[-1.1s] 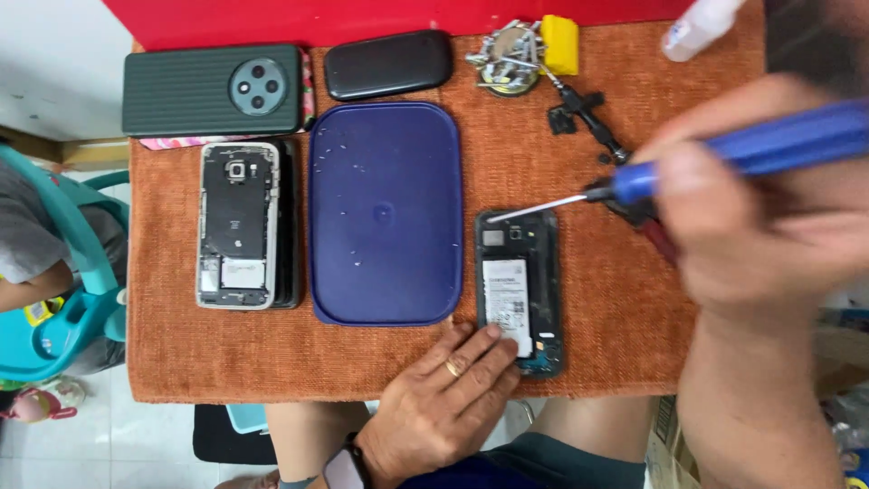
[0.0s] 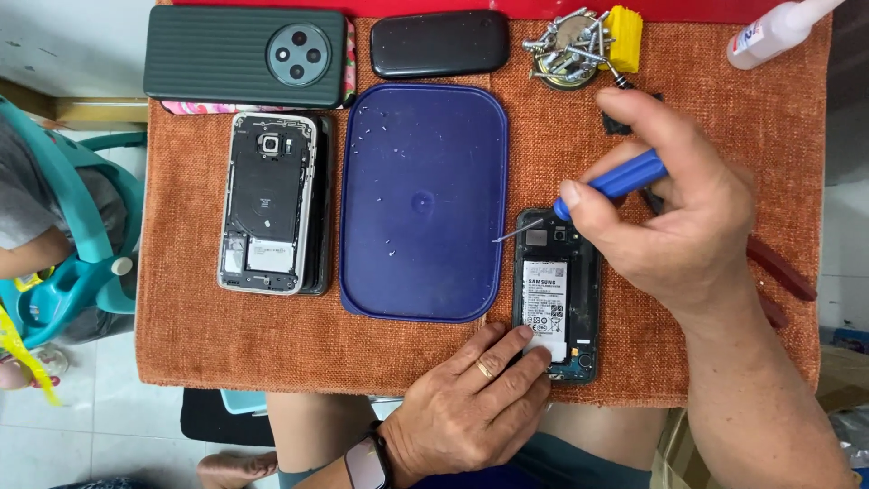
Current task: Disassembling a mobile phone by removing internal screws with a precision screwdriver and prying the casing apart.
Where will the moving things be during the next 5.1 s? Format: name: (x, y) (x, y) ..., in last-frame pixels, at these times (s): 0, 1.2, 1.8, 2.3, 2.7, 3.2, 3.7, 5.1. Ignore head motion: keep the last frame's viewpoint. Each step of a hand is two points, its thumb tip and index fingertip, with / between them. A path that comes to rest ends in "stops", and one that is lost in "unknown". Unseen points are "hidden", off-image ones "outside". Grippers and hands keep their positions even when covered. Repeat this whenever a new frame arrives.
blue precision screwdriver: (600, 189) (665, 163) (658, 173) (660, 178) (664, 177) (685, 170) (669, 167) (670, 176)
right hand: (567, 179)/(603, 102) (634, 151)/(683, 63) (619, 167)/(669, 82) (619, 169)/(668, 88) (622, 171)/(674, 83) (660, 184)/(706, 52) (652, 184)/(676, 61) (650, 193)/(662, 85)

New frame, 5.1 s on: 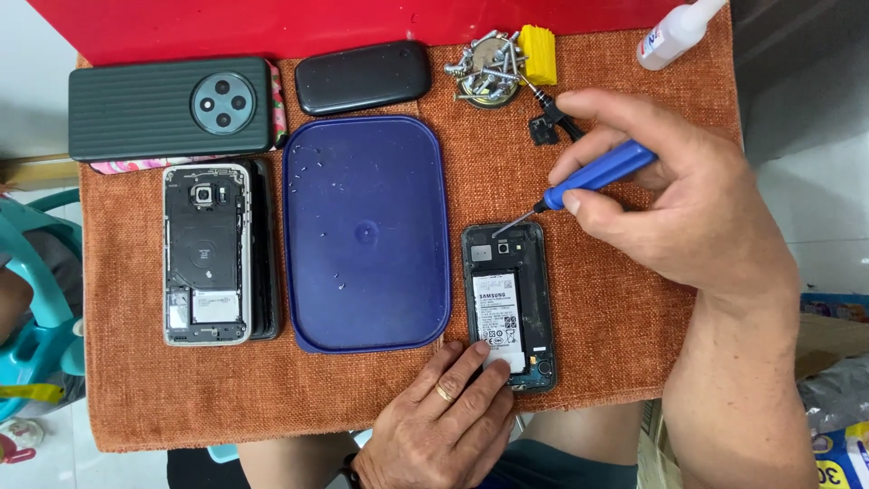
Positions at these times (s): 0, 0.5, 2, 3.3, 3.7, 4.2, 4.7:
blue precision screwdriver: (584, 181) (586, 180) (516, 213) hidden hidden hidden hidden
right hand: (571, 198)/(561, 98) (573, 194)/(568, 93) (481, 219)/(464, 151) (492, 203)/(452, 177) (470, 221)/(458, 170) (478, 215)/(451, 176) (478, 213)/(451, 153)

